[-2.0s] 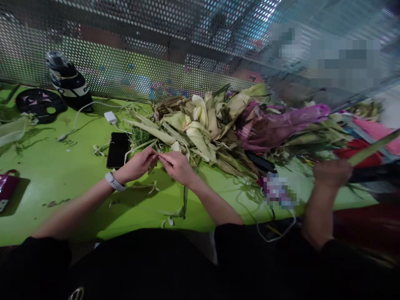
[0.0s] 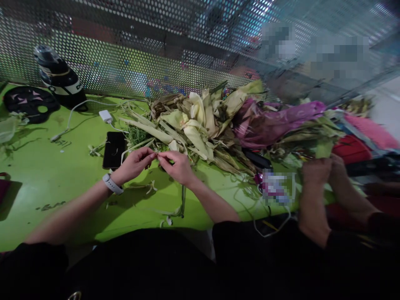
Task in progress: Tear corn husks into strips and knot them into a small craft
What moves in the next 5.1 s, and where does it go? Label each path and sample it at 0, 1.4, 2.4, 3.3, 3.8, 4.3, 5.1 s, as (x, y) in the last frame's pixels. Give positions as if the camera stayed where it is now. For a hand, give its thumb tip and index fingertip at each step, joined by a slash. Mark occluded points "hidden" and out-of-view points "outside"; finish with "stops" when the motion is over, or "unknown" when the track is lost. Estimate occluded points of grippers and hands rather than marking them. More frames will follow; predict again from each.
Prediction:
right hand: (158, 158)/(155, 157) (164, 165)/(158, 158) (162, 160)/(161, 165) (162, 163)/(162, 167) (159, 160)/(158, 157) (159, 160)/(151, 152) (159, 160)/(152, 151)

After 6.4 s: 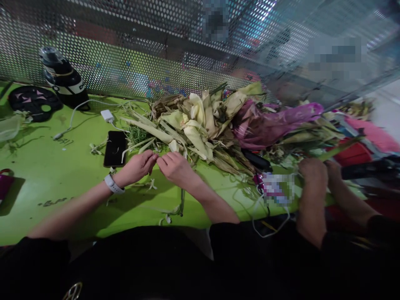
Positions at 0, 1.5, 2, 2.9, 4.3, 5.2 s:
small thin corn husk strip: (157, 156) (159, 157) (157, 158) (156, 159) (153, 171) (157, 173)
left hand: (158, 157)/(153, 165) (158, 159)/(158, 164) (158, 158)/(155, 166) (158, 160)/(156, 168) (152, 173)/(151, 174) (156, 177)/(155, 179)
right hand: (159, 162)/(160, 165) (161, 161)/(159, 163) (160, 163)/(159, 165) (158, 164)/(159, 165) (154, 173)/(153, 172) (158, 177)/(153, 172)

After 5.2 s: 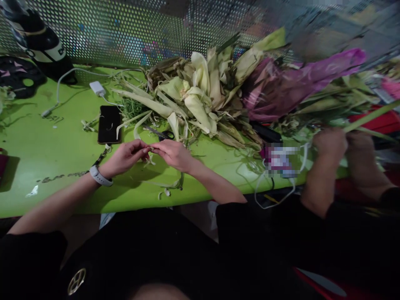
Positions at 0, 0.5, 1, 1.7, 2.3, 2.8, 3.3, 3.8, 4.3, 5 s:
small knotted corn husk craft: (150, 160) (150, 160) (150, 157) (147, 153) (147, 154) (145, 154) (147, 154) (151, 150) (149, 153) (152, 154)
left hand: (150, 151)/(149, 153) (152, 153)/(150, 150) (149, 158)/(148, 156) (149, 158)/(150, 153) (148, 156)/(147, 152) (150, 158)/(144, 150) (151, 158)/(146, 150) (150, 155)/(147, 145) (149, 157)/(147, 150) (149, 159)/(150, 149)
right hand: (153, 152)/(147, 147) (158, 148)/(154, 149) (155, 147)/(154, 148) (154, 151)/(151, 150) (154, 152)/(151, 151) (155, 148)/(154, 147) (154, 154)/(150, 152) (156, 151)/(153, 149) (156, 152)/(151, 151) (155, 158)/(153, 158)

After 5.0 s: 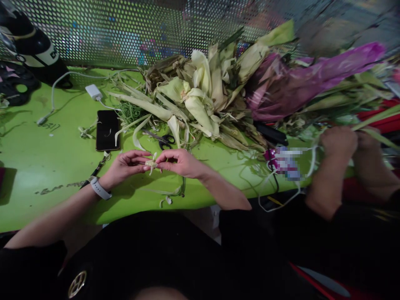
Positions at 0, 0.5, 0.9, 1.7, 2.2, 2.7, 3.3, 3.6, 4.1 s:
small knotted corn husk craft: (152, 163) (151, 160) (153, 161) (150, 158) (149, 150) (147, 149) (147, 152) stops
left hand: (149, 169)/(150, 157) (148, 167)/(145, 158) (150, 167)/(151, 158) (150, 164)/(151, 159) (148, 155)/(149, 150) (145, 153)/(147, 148) (147, 160)/(149, 152) stops
right hand: (155, 168)/(153, 168) (157, 165)/(156, 164) (156, 165)/(155, 166) (156, 161)/(155, 162) (151, 154)/(153, 154) (148, 152)/(149, 152) (149, 153)/(152, 154) (149, 153)/(152, 155) (151, 156)/(152, 157)

